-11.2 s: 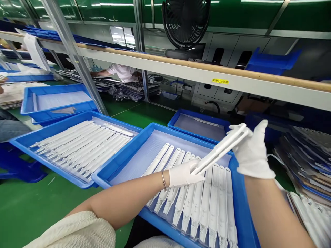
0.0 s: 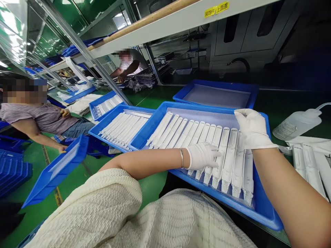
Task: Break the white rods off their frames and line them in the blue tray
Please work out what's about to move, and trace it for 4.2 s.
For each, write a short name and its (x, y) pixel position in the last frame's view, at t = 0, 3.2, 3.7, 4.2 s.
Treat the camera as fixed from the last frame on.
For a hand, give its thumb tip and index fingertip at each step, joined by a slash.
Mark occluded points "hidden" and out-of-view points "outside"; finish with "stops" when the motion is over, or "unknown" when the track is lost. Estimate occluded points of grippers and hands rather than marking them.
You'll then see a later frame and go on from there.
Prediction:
pair of white plastic rods: hidden (248, 166) (248, 166) (240, 159)
left hand: (205, 162)/(215, 166) (173, 99)/(168, 94) (163, 127)/(164, 121) (230, 202)/(237, 199)

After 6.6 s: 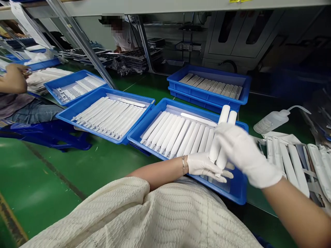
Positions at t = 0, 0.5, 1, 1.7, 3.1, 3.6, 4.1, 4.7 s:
pair of white plastic rods: (222, 138) (230, 155) (227, 149) (230, 144) (229, 145) (223, 140) (226, 148) (237, 133)
left hand: (223, 175)/(229, 172) (210, 203)/(230, 199) (206, 193)/(223, 193) (217, 181)/(224, 162) (213, 180)/(229, 168) (214, 176)/(207, 170) (207, 184)/(204, 176) (204, 149)/(204, 148)
right hand: (221, 137)/(215, 134) (242, 114)/(238, 122) (260, 129)/(228, 136) (232, 133)/(231, 129) (237, 131)/(234, 138) (216, 141)/(216, 143) unknown

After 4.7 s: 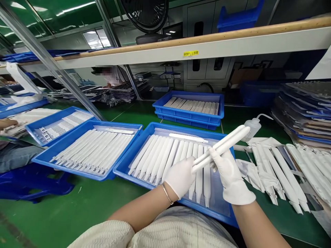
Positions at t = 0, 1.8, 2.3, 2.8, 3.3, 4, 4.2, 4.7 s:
pair of white plastic rods: (219, 148) (215, 161) (213, 161) (211, 177) (210, 171) (205, 174) stops
pair of white plastic rods: (203, 176) (203, 176) (203, 176) (203, 176) (203, 176) (203, 176) (198, 170) (189, 167)
left hand: (194, 169)/(194, 168) (193, 184)/(188, 180) (196, 183)/(190, 178) (205, 190)/(203, 171) (202, 186)/(201, 172) (196, 178)/(196, 167) (194, 173)/(194, 165) (193, 171)/(194, 164)

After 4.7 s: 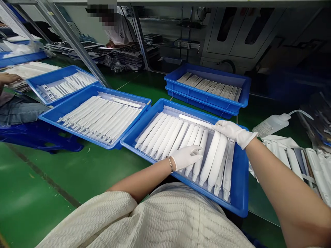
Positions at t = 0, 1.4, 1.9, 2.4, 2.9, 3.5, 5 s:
pair of white plastic rods: (214, 158) (226, 145) (262, 179) (260, 164) (267, 161) (255, 159) (231, 146)
left hand: (202, 157)/(202, 150) (211, 192)/(212, 189) (198, 210)/(209, 206) (214, 192)/(216, 180) (213, 182)/(217, 169) (214, 193)/(216, 176) (216, 167)/(206, 167)
right hand: (211, 126)/(216, 130) (195, 166)/(191, 159) (273, 102)/(247, 108) (242, 131)/(239, 127) (247, 121)/(246, 130) (243, 127)/(234, 130) (199, 151)/(201, 143)

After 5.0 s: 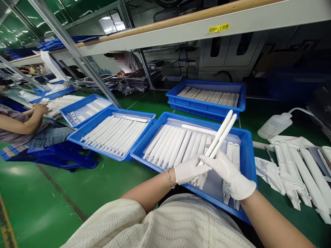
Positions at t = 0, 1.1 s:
left hand: (216, 170)/(208, 171) (185, 154)/(189, 144)
right hand: (200, 155)/(203, 149) (252, 132)/(237, 130)

